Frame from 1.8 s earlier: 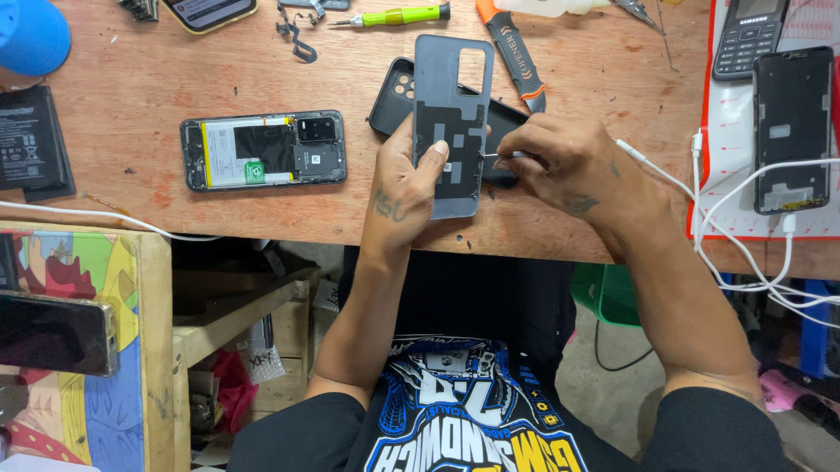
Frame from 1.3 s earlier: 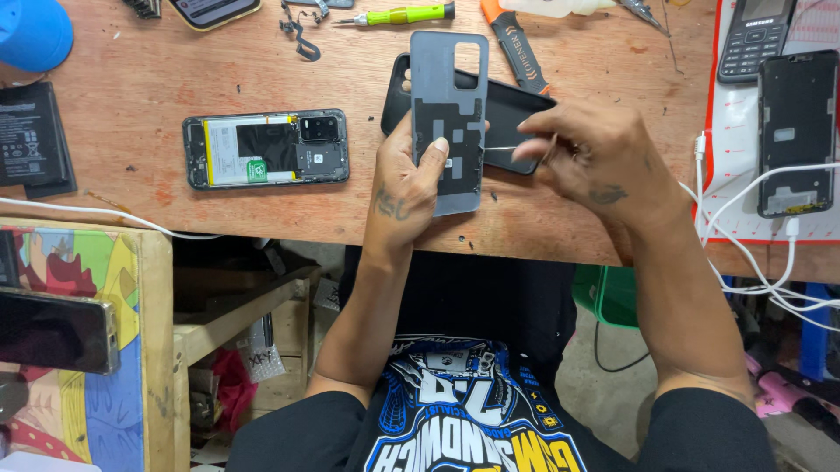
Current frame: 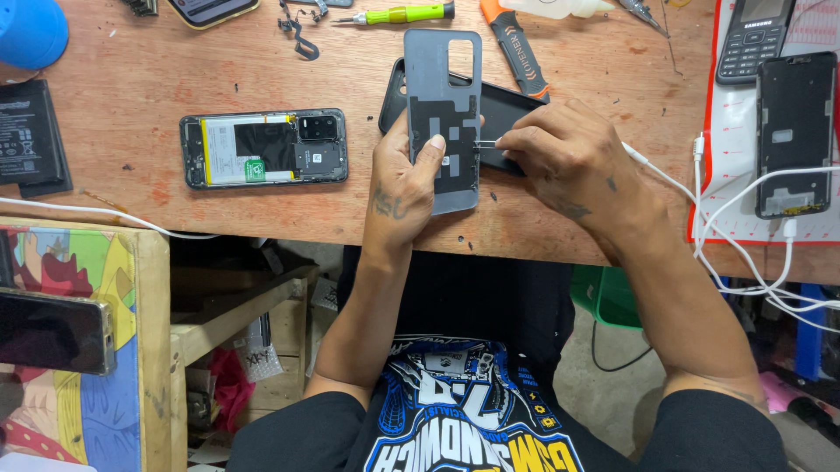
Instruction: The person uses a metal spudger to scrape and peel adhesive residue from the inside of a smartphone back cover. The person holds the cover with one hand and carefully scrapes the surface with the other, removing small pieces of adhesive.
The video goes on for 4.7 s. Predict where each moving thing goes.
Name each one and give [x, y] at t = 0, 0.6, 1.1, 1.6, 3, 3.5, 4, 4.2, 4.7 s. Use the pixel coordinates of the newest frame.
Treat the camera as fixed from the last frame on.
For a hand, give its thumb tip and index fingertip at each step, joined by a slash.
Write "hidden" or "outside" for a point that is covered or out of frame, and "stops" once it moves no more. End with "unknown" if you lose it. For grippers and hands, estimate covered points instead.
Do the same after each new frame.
thin metal scraping tool: [491, 143] [495, 139] [490, 138] [490, 138] [488, 141] [490, 145] [505, 156] [504, 139] [485, 141]
right hand: [516, 152]/[507, 144] [518, 146]/[508, 137] [525, 148]/[507, 140] [510, 145]/[507, 141] [521, 145]/[504, 137] [519, 152]/[502, 139] [519, 164]/[503, 141] [517, 154]/[503, 119] [516, 157]/[493, 136]

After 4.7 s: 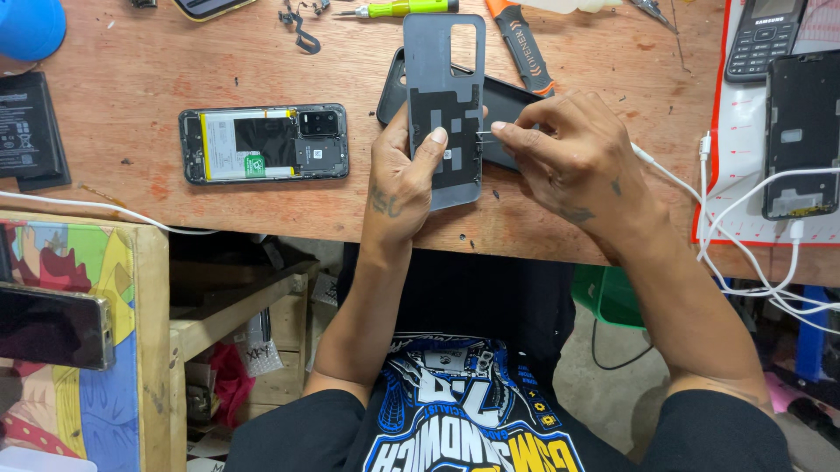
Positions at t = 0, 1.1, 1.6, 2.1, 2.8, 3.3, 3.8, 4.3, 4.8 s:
gray smartphone back cover: [444, 113] [453, 117] [452, 112] [451, 107] [446, 108] [435, 103] [435, 107] [420, 110] [439, 113]
thin metal scraping tool: [491, 136] [499, 140] [507, 131] [508, 122] [512, 137] [503, 194] hidden hidden hidden
left hand: [445, 130]/[462, 104] [448, 132]/[470, 107] [453, 128]/[466, 94] [454, 127]/[465, 95] [446, 129]/[458, 100] [434, 126]/[442, 93] [425, 136]/[449, 85] [407, 143]/[448, 99] [396, 127]/[464, 116]
right hand: [522, 153]/[500, 131] [516, 144]/[513, 134] [514, 138]/[516, 131] [517, 132]/[515, 131] [521, 144]/[516, 131] [505, 207]/[504, 190] [518, 194]/[516, 189] [514, 238]/[536, 227] [524, 162]/[505, 125]

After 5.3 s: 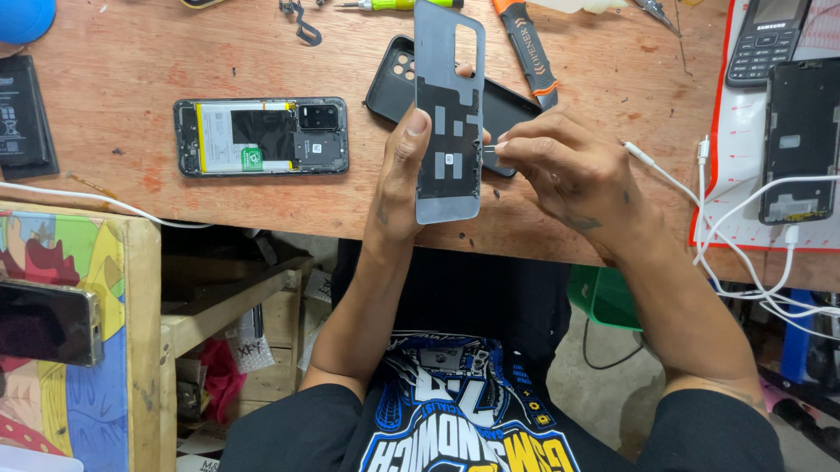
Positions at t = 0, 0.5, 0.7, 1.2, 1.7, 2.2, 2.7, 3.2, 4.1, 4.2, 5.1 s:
gray smartphone back cover: [449, 114] [461, 117] [466, 117] [461, 117] [461, 117] [455, 116] [452, 119] [445, 120] [446, 133] [451, 131] [437, 125]
thin metal scraping tool: [493, 148] [493, 153] [497, 155] [489, 155] [494, 157] [492, 157] [489, 159] stops
left hand: [417, 121]/[466, 73] [434, 124]/[484, 111] [437, 127]/[486, 109] [436, 119]/[483, 79] [440, 127]/[478, 73] [434, 122]/[474, 74] [435, 129]/[471, 72] [418, 117]/[468, 71] [431, 153]/[458, 78] [438, 151]/[465, 75] [407, 123]/[468, 111]
right hand: [513, 158]/[508, 149] [509, 157]/[505, 153] [504, 157]/[507, 145] [506, 167]/[494, 148] [511, 162]/[504, 149] [500, 174]/[506, 154] [492, 171]/[498, 155] [500, 173]/[496, 159] [498, 172]/[498, 166] [502, 166]/[498, 163] [502, 171]/[501, 156]

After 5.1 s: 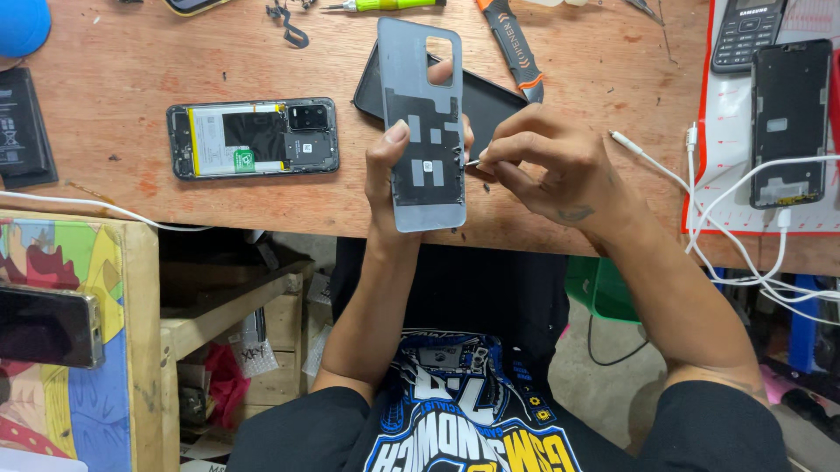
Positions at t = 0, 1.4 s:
left hand: [392, 125]/[453, 111] [397, 128]/[441, 66]

